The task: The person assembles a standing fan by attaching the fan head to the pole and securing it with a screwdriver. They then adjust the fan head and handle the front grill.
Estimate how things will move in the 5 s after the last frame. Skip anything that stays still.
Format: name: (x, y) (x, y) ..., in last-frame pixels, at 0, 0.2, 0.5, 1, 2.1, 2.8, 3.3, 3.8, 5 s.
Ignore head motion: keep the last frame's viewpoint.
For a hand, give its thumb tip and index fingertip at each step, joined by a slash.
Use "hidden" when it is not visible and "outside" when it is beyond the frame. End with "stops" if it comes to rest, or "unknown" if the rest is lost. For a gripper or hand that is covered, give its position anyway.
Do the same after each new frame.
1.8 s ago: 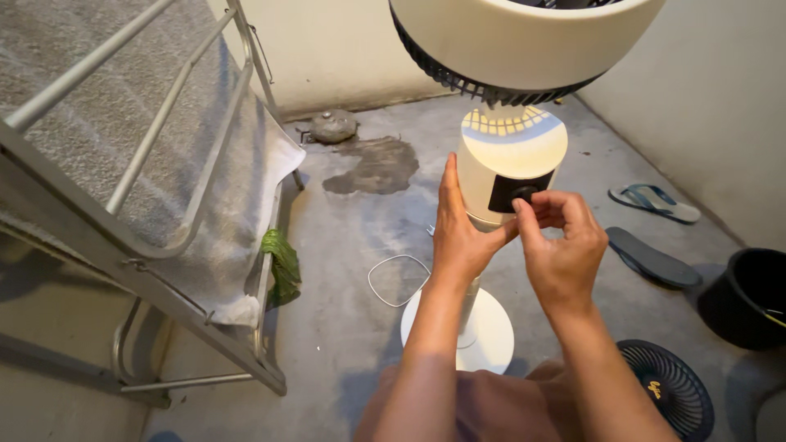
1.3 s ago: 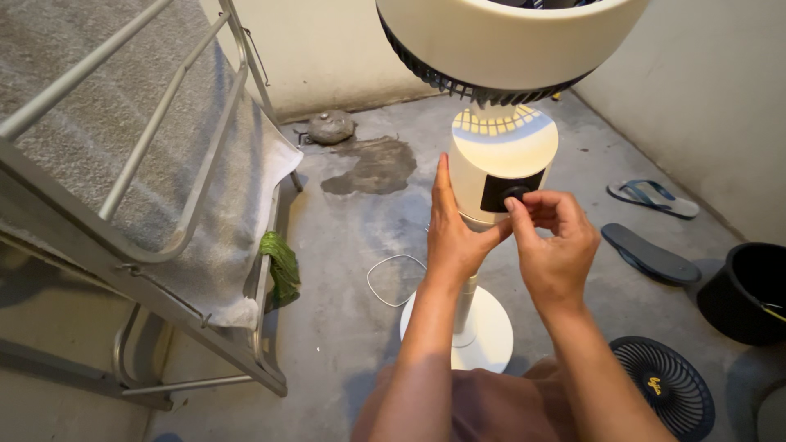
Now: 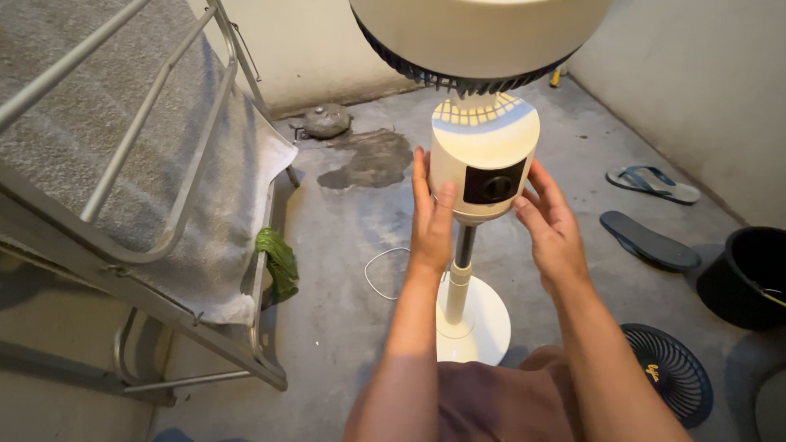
white standing fan: (483, 160) (482, 159) (484, 157) (485, 158) (481, 162) (456, 154) (470, 156) (479, 169) (470, 172)
left hand: (448, 184)/(419, 152) (429, 179)/(425, 152) (463, 194)/(431, 149) (480, 207)/(433, 148) (430, 181)/(431, 152) (431, 175)/(409, 143) (444, 143)/(426, 122) (446, 149)/(439, 114) (435, 147)/(434, 119)
right hand: (519, 200)/(528, 161) (495, 210)/(526, 147) (469, 224)/(529, 147) (472, 221)/(531, 148) (528, 181)/(511, 166) (503, 186)/(501, 166) (493, 196)/(510, 173) (500, 211)/(522, 198) unknown

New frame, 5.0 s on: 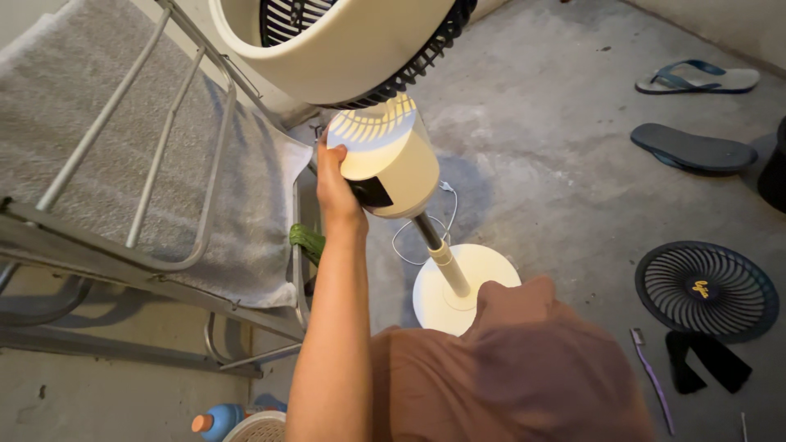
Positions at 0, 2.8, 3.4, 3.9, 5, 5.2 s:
white standing fan: (386, 160) (406, 166) (391, 157) (346, 180) (260, 238) (260, 238)
red-handled screwdriver: (744, 427) hidden hidden (484, 80) (526, 194) (377, 237)
left hand: (338, 150)/(340, 120) (392, 111)/(365, 100) (347, 135)/(357, 122) (359, 156)/(333, 140) (351, 197)/(358, 194) (376, 247)/(390, 230)

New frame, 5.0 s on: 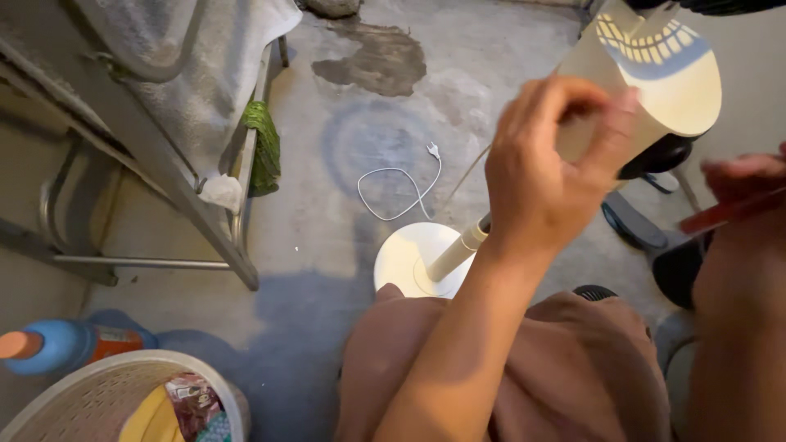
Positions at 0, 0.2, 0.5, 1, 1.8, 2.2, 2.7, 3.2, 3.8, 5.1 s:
white standing fan: (645, 92) (645, 92) (645, 92) (633, 100) (618, 94) (656, 105) (621, 114) (618, 109) (600, 110) (599, 108)
red-handled screwdriver: (734, 210) (738, 186) (685, 141) (750, 124) (722, 81) outside (785, 144) (764, 90) (735, 87) (709, 74)
left hand: (641, 111)/(601, 114) (691, 199)/(656, 183) (628, 160)/(619, 147) (594, 91)/(564, 51) (635, 127)/(543, 78) (642, 54)/(607, 32) (615, 17)/outside (619, 17)/outside (620, 18)/outside (619, 22)/outside
right hand: outside/(755, 185) outside/(761, 166) (758, 139)/(723, 122) (737, 122)/(705, 109) (719, 86)/(675, 83) outside outside (777, 140)/(783, 126) (721, 108)/(732, 91) (697, 97)/(709, 85)

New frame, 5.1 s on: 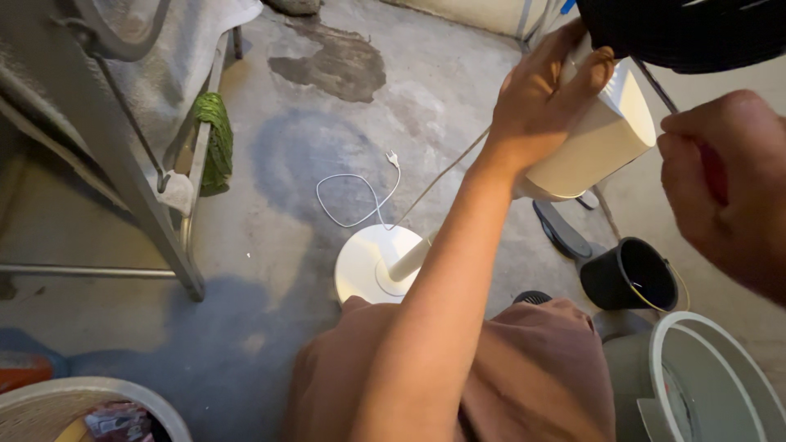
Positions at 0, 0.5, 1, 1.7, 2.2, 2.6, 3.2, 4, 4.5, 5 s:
white standing fan: (596, 138) (588, 141) (587, 140) (596, 146) (580, 146) (589, 133) (590, 143) (594, 144) stops
red-handled screwdriver: (682, 120) (641, 133) (643, 143) (673, 121) (644, 127) (641, 128) (662, 103) (684, 123) (679, 132) (655, 143)
left hand: (605, 64)/(589, 20) (600, 65)/(579, 28) (610, 65)/(594, 33) (611, 67)/(593, 30) (604, 71)/(585, 37) (612, 73)/(594, 43) (609, 67)/(587, 37) (613, 69)/(590, 35) (613, 77)/(592, 38) (613, 78)/(591, 42)
right hand: (671, 139)/(681, 130) (661, 146)/(653, 156) (616, 180)/(644, 137) (663, 150)/(663, 142) (660, 157)/(632, 168) (654, 157)/(630, 155) (663, 159)/(665, 134) (674, 155)/(672, 163) (718, 161)/(665, 180) (698, 189)/(655, 190)

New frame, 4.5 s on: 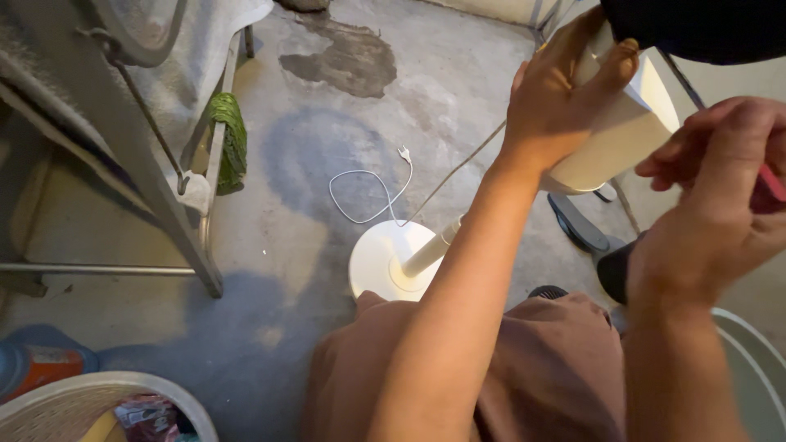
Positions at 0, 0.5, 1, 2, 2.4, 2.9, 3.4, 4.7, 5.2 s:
white standing fan: (617, 133) (613, 129) (633, 106) (612, 98) (630, 79) (652, 84) (646, 92) (600, 98) (589, 104)
red-handled screwdriver: (703, 108) (676, 121) (705, 130) (767, 148) (752, 110) (730, 106) (735, 101) (737, 78) (706, 77)
left hand: (629, 54)/(606, 12) (629, 54)/(605, 17) (613, 47)/(578, 5) (589, 10)/(588, 14) (582, 27)/(586, 24) (612, 45)/(609, 41) (585, 43)/(587, 43) (575, 43)/(557, 34) (551, 49)/(540, 50)
right hand: (746, 138)/(688, 161) (724, 169)/(677, 171) (733, 178)/(751, 160) (745, 170)/(761, 150) (718, 127)/(739, 108) (674, 132)/(712, 99) (653, 186)/(711, 83) (680, 157)/(684, 115) (651, 160)/(656, 106)

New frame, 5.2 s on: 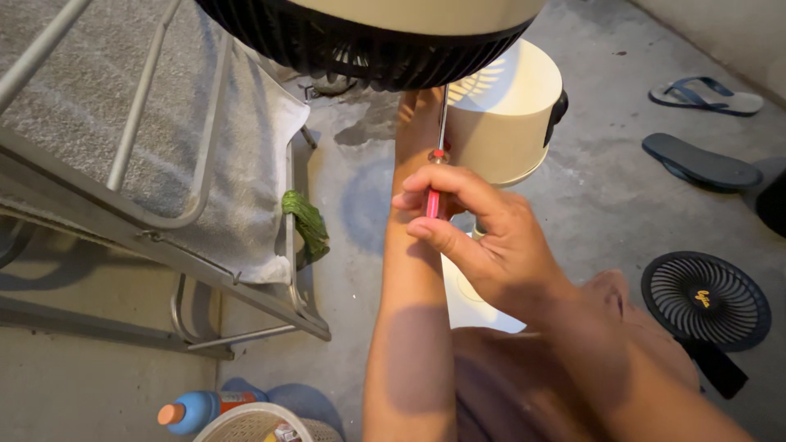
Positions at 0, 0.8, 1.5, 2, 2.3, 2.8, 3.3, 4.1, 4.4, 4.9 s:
white standing fan: (504, 113) (505, 118) (506, 113) (509, 119) (503, 117) (500, 114) (503, 118) (492, 121) (486, 124) (500, 122)
red-handled screwdriver: (440, 150) (465, 168) (471, 164) (460, 161) (464, 167) (479, 169) (591, 129) (593, 136) (590, 135) (585, 125)
left hand: (437, 95)/(439, 92) (430, 92)/(444, 95) (429, 100)/(440, 103) (431, 100)/(442, 101) (434, 99)/(443, 102) (433, 94)/(439, 86) (491, 107)/(427, 77) (427, 104)/(430, 74) (423, 104)/(429, 83) (477, 115)/(432, 84)
right hand: (417, 229)/(410, 187) (462, 203)/(461, 159) (483, 159)/(462, 178) (467, 169)/(445, 185) (476, 158)/(455, 180) (500, 177)/(481, 202) (595, 123)/(577, 137) (598, 144)/(572, 168) (589, 146)/(566, 167) (588, 134)/(566, 154)

